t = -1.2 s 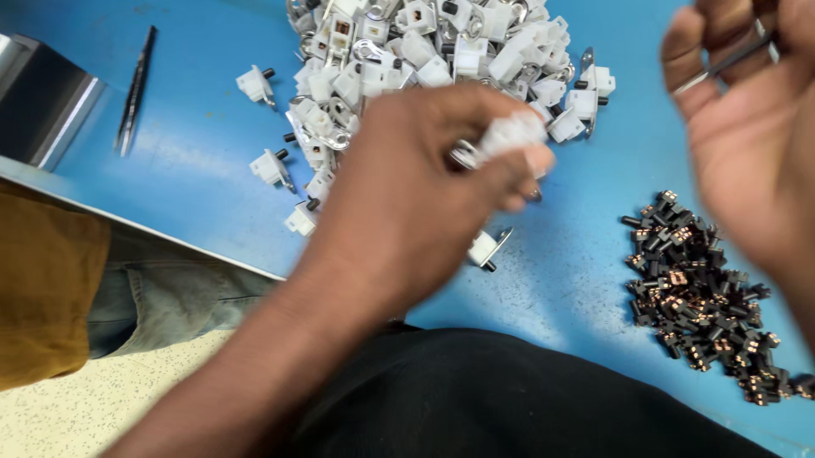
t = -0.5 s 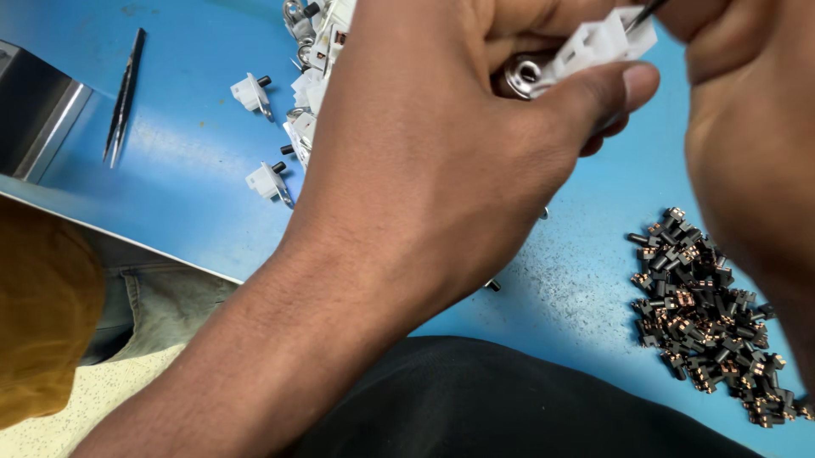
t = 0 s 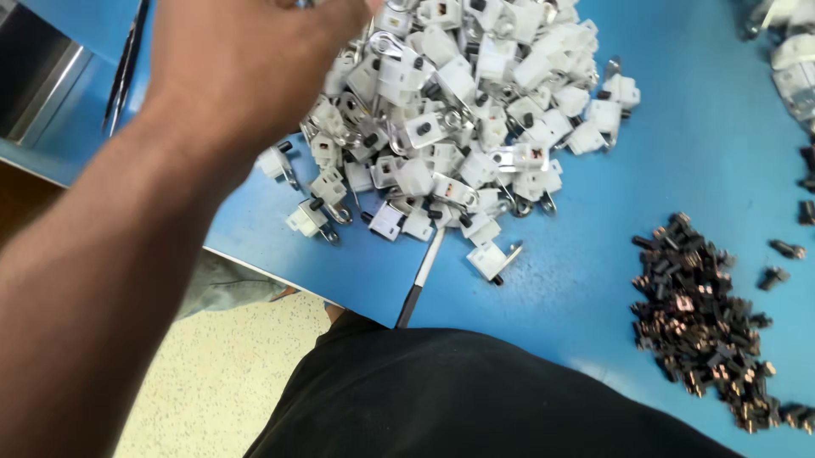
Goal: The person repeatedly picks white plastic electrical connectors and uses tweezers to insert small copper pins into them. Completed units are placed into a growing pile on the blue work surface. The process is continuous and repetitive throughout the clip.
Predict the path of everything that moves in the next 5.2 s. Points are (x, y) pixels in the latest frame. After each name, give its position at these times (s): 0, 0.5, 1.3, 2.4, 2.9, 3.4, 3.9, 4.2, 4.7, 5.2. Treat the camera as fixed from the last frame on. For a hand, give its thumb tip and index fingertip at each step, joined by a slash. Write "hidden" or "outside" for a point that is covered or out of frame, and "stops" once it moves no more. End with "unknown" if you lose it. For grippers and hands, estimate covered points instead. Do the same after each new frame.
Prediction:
black tweezers: hidden hidden (693, 183) (745, 180) (748, 183) (781, 146) (759, 191) (723, 186) (749, 123) (761, 128)
white plastic connector with metal tab: hidden hidden (533, 222) (556, 182) (563, 171) hidden hidden hidden hidden hidden
white plastic connector with metal tab: hidden hidden hidden hidden hidden hidden (618, 121) (579, 175) (606, 162) (631, 153)
small black pin with copper contacts: hidden hidden hidden (594, 168) (603, 162) (629, 141) (660, 117) (607, 169) (647, 156) hidden
right hand: (729, 31)/(738, 22) (680, 19)/(690, 0) (643, 233)/(644, 209) (623, 175)/(616, 151) (627, 181)/(623, 153) (676, 146)/(627, 126) (682, 145)/(668, 104) (723, 143)/(680, 120) outside/(742, 49) outside/(720, 40)

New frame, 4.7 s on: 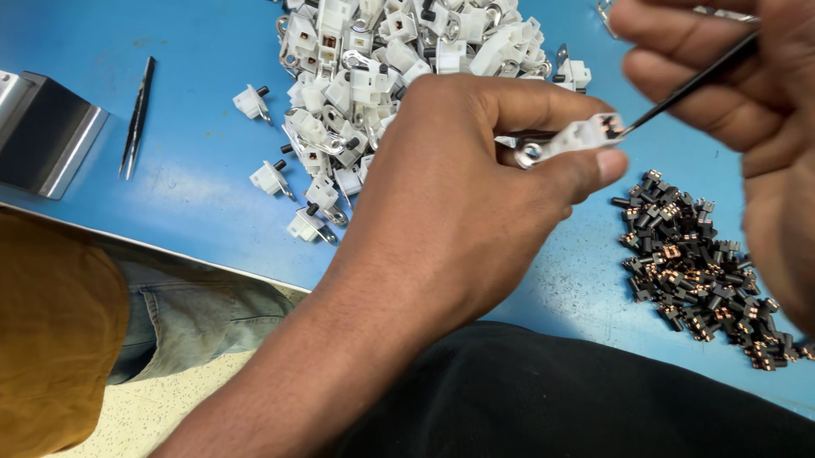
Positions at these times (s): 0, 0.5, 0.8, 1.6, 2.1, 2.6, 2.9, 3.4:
black tweezers: (697, 81) (701, 79) (644, 113) (673, 200) (659, 150) (600, 83) (659, 56) (665, 220)
white plastic connector with metal tab: (576, 139) (593, 124) (569, 142) hidden hidden hidden hidden hidden
white plastic connector with metal tab: hidden hidden hidden hidden (510, 227) (532, 231) (557, 193) (545, 168)
left hand: (612, 164)/(594, 137) (639, 142)/(632, 111) (615, 155)/(607, 126) (586, 202)/(576, 215) (543, 242)/(536, 224) (566, 262)/(543, 230) (594, 221)/(565, 188) (575, 189)/(563, 168)
right hand: (800, 16)/(678, 21) outside/(651, 14) outside/(722, 48) (603, 241)/(601, 196) (636, 188)/(652, 164) (593, 129)/(601, 107) (598, 107)/(600, 88) (592, 198)/(605, 160)

